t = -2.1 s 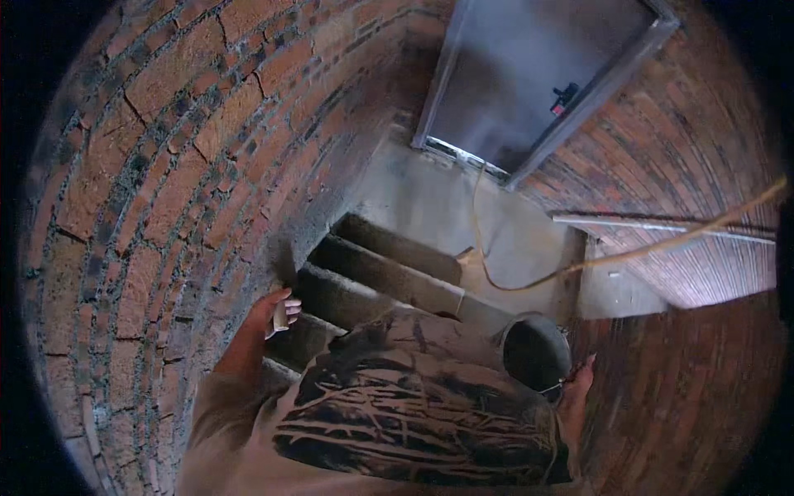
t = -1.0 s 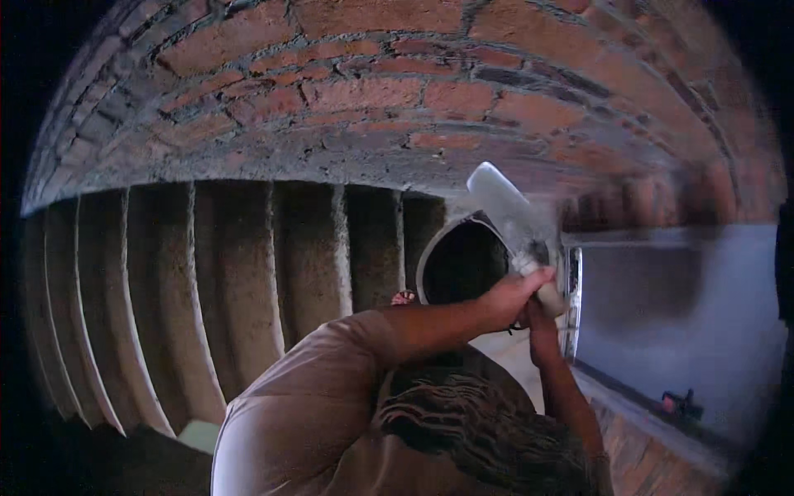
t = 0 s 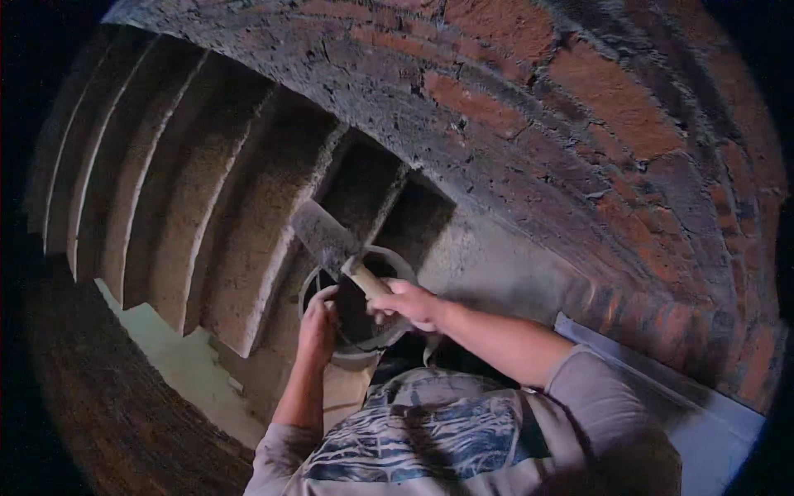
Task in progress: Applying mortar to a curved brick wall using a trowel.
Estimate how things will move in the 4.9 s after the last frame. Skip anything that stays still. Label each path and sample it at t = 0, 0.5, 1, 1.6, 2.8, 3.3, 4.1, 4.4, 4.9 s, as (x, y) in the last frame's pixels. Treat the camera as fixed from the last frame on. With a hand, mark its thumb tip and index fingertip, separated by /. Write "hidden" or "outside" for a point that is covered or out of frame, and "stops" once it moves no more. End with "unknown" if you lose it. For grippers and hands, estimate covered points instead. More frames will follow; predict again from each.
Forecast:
black mortar bucket: (356, 304) (323, 286) (308, 318) (291, 317) (307, 297) (317, 291) (304, 294) (309, 291) (314, 287)
trowel with wooden handle: (340, 254) (461, 260) (432, 254) (424, 238) (420, 249) (426, 244) (428, 233) (433, 234) (437, 227)
left hand: (334, 305)/(335, 291) (294, 321)/(280, 315) (279, 367)/(276, 362) (272, 369)/(266, 365) (281, 349)/(267, 342) (289, 332)/(278, 330) (275, 350)/(263, 340) (283, 348)/(269, 337) (288, 334)/(276, 326)
right hand: (376, 305)/(370, 295) (476, 279)/(476, 276) (446, 255)/(449, 254) (426, 243)/(433, 238) (424, 243)/(426, 242) (429, 244)/(434, 245) (432, 233)/(437, 236) (434, 233)/(438, 236) (438, 230)/(441, 229)

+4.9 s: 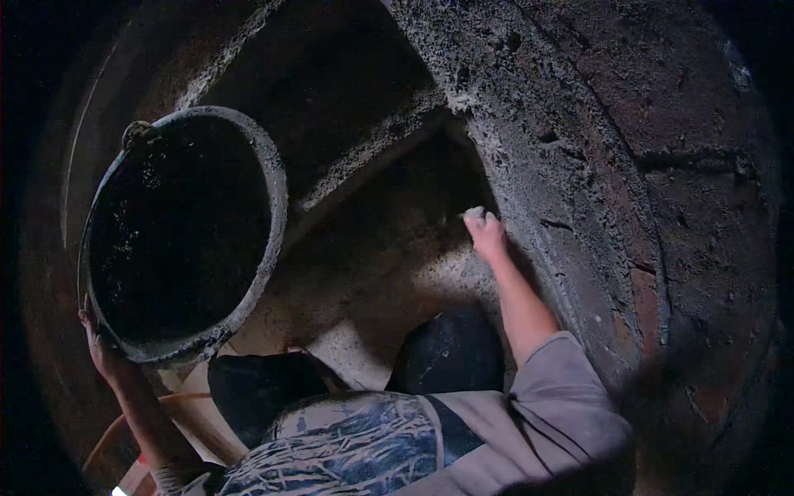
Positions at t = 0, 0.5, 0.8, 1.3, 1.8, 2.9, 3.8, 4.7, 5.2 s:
trowel with wooden handle: (471, 213) (493, 240) (504, 256) (478, 205) (468, 193) (351, 216) (435, 240) (473, 196) (477, 217)
left hand: (95, 318)/(97, 291) (91, 316)/(95, 293) (95, 316)/(94, 290) (95, 312)/(90, 280) (87, 308)/(90, 279) (87, 289)/(87, 265) (85, 312)/(81, 281) (74, 302)/(77, 275) (78, 295)/(84, 271)
right hand: (470, 219)/(477, 220) (495, 254)/(504, 243) (509, 275)/(519, 263) (475, 215)/(483, 206) (467, 205)/(476, 197) (391, 253)/(372, 224) (448, 251)/(452, 239) (465, 212)/(469, 212) (476, 230)/(487, 221)

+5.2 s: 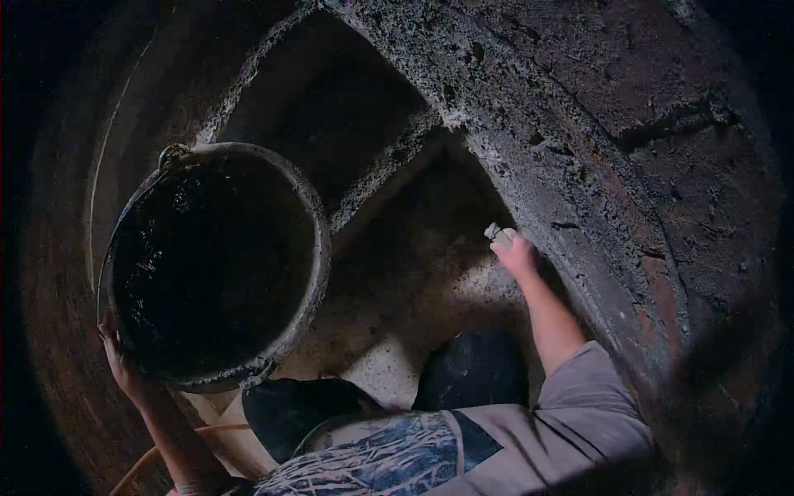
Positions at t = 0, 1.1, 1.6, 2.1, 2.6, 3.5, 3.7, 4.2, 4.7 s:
black mortar bucket: (217, 267) (217, 265) (218, 264) (223, 259) (220, 261) (221, 266) (226, 263) (226, 261) (222, 249)
trowel with wooden handle: (491, 231) (474, 214) (481, 219) (377, 259) (502, 254) (477, 184) (480, 181) (445, 124) (424, 110)
left hand: (108, 331)/(113, 309) (109, 334)/(113, 307) (109, 332)/(116, 313) (108, 319)/(120, 298) (110, 324)/(123, 298) (129, 334)/(136, 308) (125, 332)/(136, 305) (120, 319)/(137, 292) (117, 294)/(132, 273)
right hand: (493, 244)/(502, 234) (475, 230)/(483, 217) (484, 240)/(495, 224) (434, 280)/(418, 261) (508, 278)/(516, 260) (506, 225)/(512, 190) (508, 220)/(515, 186) (463, 146)/(466, 120) (446, 140)/(449, 110)

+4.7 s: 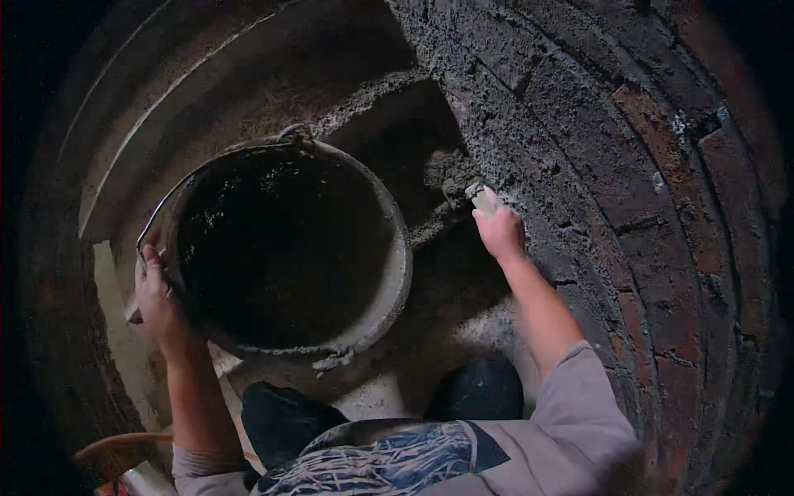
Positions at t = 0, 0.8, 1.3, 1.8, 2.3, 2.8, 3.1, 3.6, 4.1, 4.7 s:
trowel with wooden handle: (469, 187) (490, 230) (436, 160) (442, 161) (497, 255) (466, 192) (458, 185) (438, 163) (409, 194) (483, 248)
left hand: (149, 245)/(167, 231) (147, 240)/(169, 222) (141, 252)/(162, 233) (148, 233)/(167, 218) (140, 267)/(158, 245) (141, 268)/(164, 238) (141, 258)/(161, 236) (141, 252)/(162, 231) (147, 248)/(169, 230) (144, 275)/(161, 255)
right hand: (480, 215)/(487, 192) (506, 261)/(513, 240) (447, 185)/(453, 171) (463, 203)/(462, 174) (509, 287)/(517, 263) (469, 214)/(476, 198) (460, 204)/(468, 185) (440, 183)/(447, 165) (458, 230)/(449, 203) (504, 273)/(509, 255)

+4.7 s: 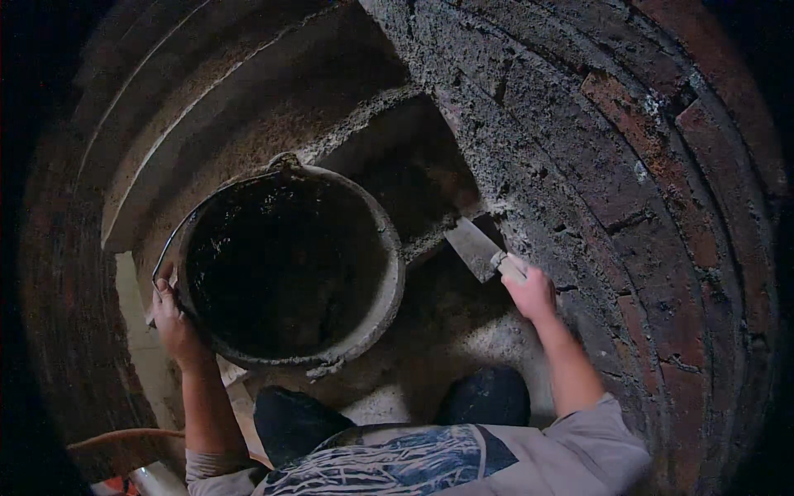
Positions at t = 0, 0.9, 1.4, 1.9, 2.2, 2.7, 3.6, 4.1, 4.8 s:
trowel with wooden handle: (488, 257) (428, 182) (412, 194) (454, 173) (432, 186) (440, 197) (493, 268) (498, 257) (466, 265)
left hand: (161, 284)/(177, 268) (165, 275)/(180, 259) (177, 255)/(193, 243) (165, 277)/(179, 261) (162, 284)/(178, 268) (164, 299)/(175, 280) (175, 312)/(177, 292) (165, 307)/(176, 289) (167, 309)/(174, 288)
right hand: (509, 281)/(514, 262) (432, 197)/(437, 181) (456, 227)/(441, 193) (464, 198)/(454, 175) (439, 214)/(436, 189) (442, 242)/(447, 218) (519, 284)/(516, 283) (524, 267)/(520, 272) (476, 279)/(474, 287)

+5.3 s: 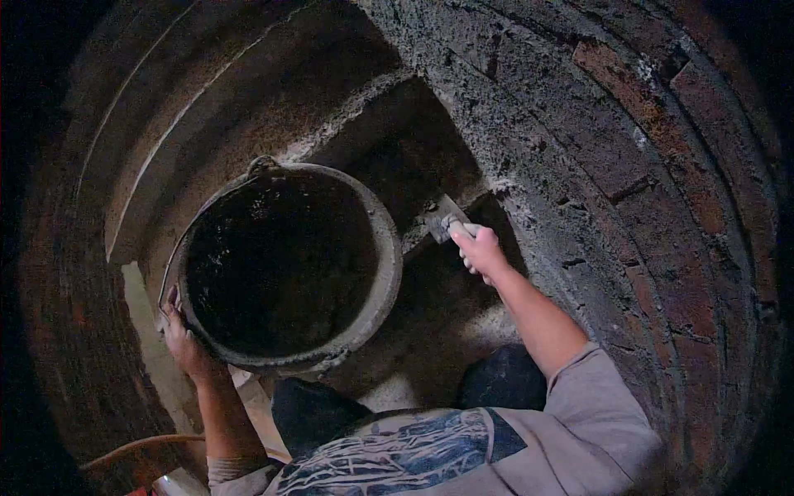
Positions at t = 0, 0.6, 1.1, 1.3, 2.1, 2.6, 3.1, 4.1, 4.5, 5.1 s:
black mortar bucket: (289, 265) (290, 262) (293, 259) (294, 256) (263, 293) (270, 295) (274, 299) (271, 303) (270, 301) (281, 276)
trowel with wooden handle: (450, 224) (408, 182) (400, 186) (415, 220) (455, 203) (456, 214) (434, 191) (372, 241) (459, 185) (462, 173)
left hand: (181, 307)/(181, 293) (168, 301)/(182, 281) (174, 279)/(187, 262) (178, 286)/(186, 270) (188, 341)/(196, 329) (192, 343)/(202, 339) (192, 349)/(204, 345) (195, 346)/(206, 340) (190, 339)/(203, 330) (174, 316)/(183, 296)
right hand: (457, 234)/(456, 239) (410, 190)/(411, 201) (437, 225)/(432, 200) (451, 230)/(446, 203) (453, 206)/(470, 215) (465, 215)/(483, 229) (440, 187)/(456, 206) (383, 237)/(402, 248) (468, 187)/(481, 202) (458, 180)/(476, 184)

